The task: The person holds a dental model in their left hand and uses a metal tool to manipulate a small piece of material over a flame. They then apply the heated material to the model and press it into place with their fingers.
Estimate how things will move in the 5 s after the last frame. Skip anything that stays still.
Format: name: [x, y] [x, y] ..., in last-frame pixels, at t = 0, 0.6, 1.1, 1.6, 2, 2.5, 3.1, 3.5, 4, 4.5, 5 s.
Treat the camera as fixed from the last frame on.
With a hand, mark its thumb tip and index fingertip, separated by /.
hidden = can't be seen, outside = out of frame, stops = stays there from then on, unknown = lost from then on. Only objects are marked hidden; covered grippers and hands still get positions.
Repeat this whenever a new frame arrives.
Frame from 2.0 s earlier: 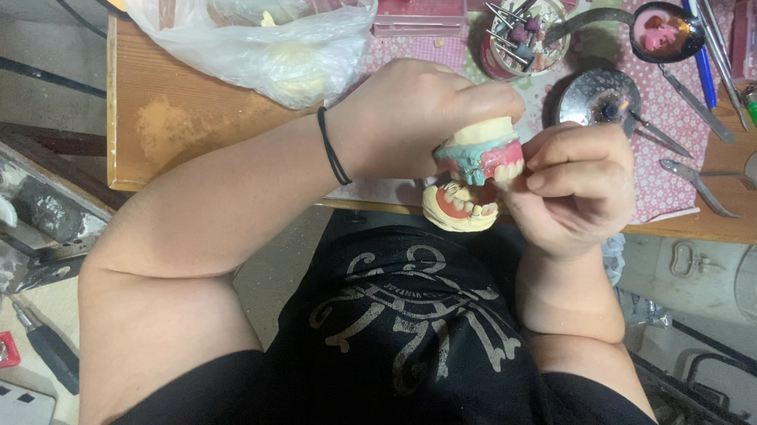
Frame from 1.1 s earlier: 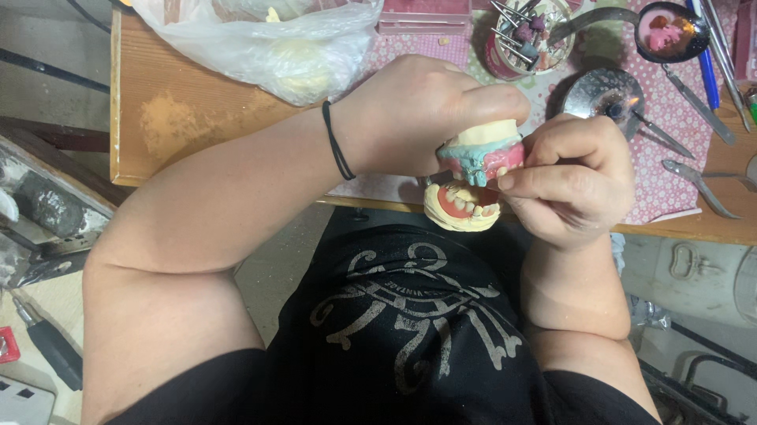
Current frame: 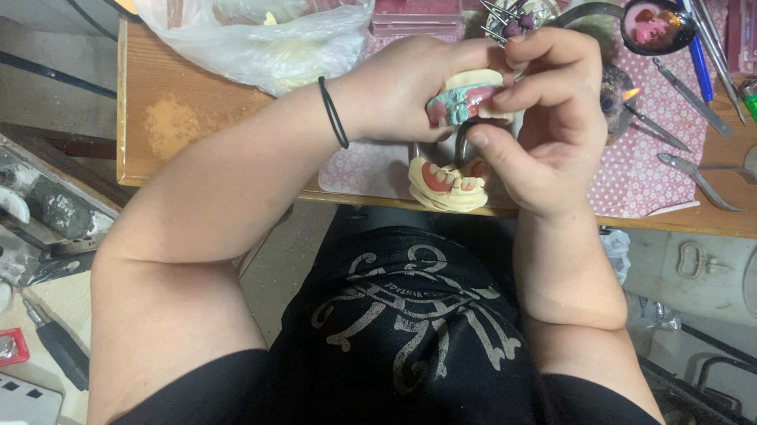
dental model on metal articulator: [459, 139] [461, 134] [373, 85] [394, 89] [396, 90] [461, 148] [476, 158] [477, 164] [478, 165] [473, 158] [461, 158]
left hand: [459, 121]/[511, 71] [449, 121]/[499, 76] [359, 71]/[335, 47] [371, 74]/[351, 46] [377, 76]/[366, 43] [434, 123]/[494, 84] [451, 143]/[517, 94] [462, 147]/[510, 103] [469, 148]/[498, 107] [458, 148]/[510, 95] [457, 135]/[484, 99]
right hand: [477, 126]/[505, 102] [523, 124]/[576, 88] [450, 93]/[454, 94] [443, 62]/[442, 60] [458, 111]/[422, 118] [566, 145]/[563, 138] [551, 167]/[549, 175] [492, 169]/[494, 181] [495, 175]/[491, 173] [490, 173]/[553, 136] [481, 151]/[491, 120]

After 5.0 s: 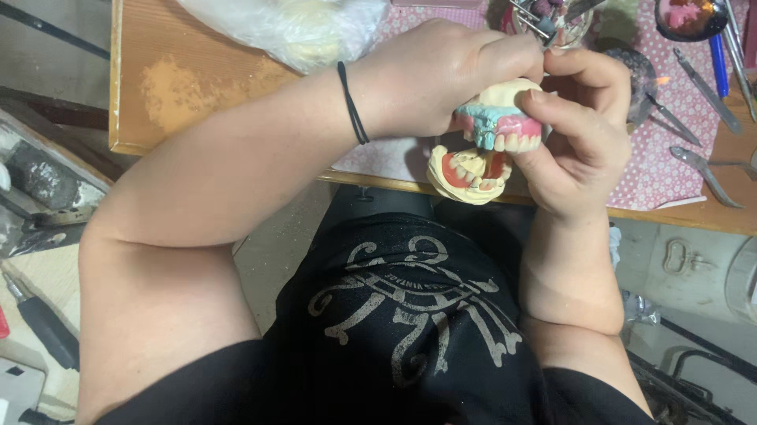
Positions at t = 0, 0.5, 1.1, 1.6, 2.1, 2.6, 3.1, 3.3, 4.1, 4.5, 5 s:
dental model on metal articulator: [487, 139] [489, 150] [504, 159] [501, 157] [507, 156] [508, 153] [507, 153] [508, 152] [510, 151] [500, 156] [503, 143]
left hand: [481, 116]/[517, 77] [476, 96]/[494, 84] [490, 185]/[495, 193] [489, 179]/[489, 187] [496, 164]/[506, 158] [492, 173]/[501, 156] [492, 172]/[504, 159] [493, 177]/[502, 152] [496, 173]/[506, 161] [485, 226]/[495, 129] [512, 184]/[512, 82]
right hand: [513, 132]/[529, 99] [510, 154]/[526, 120] [509, 164]/[521, 133] [506, 163]/[520, 133] [513, 162]/[522, 129] [516, 161]/[521, 130] [517, 160]/[522, 128] [514, 163]/[522, 127] [517, 158]/[522, 124] [517, 155]/[524, 117] [527, 219]/[555, 87]

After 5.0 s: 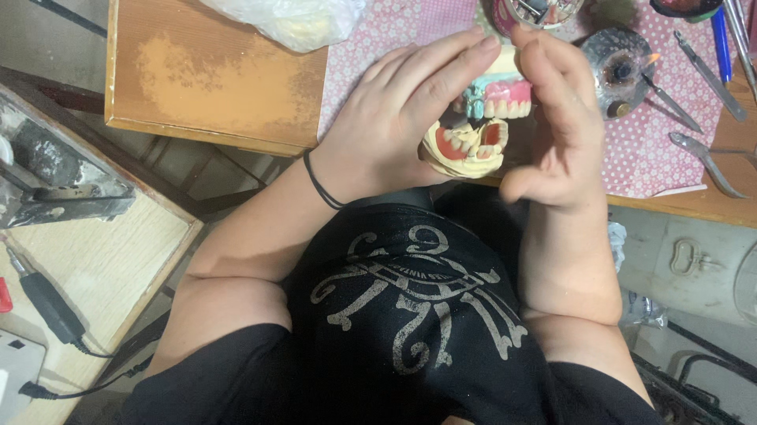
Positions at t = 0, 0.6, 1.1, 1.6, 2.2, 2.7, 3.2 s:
dental model on metal articulator: [480, 113] [473, 119] [472, 117] [476, 110] [502, 109] [499, 96] [498, 99]
left hand: [492, 160]/[488, 49] [489, 174]/[475, 71] [483, 161]/[476, 74] [479, 179]/[484, 62] [498, 89]/[554, 22] [517, 95]/[566, 19] [512, 96]/[539, 21]
right hand: [504, 192]/[529, 52] [476, 183]/[519, 72] [475, 174]/[516, 76] [482, 169]/[522, 72] [514, 171]/[552, 60] [491, 177]/[572, 36] [539, 61]/[565, 16]

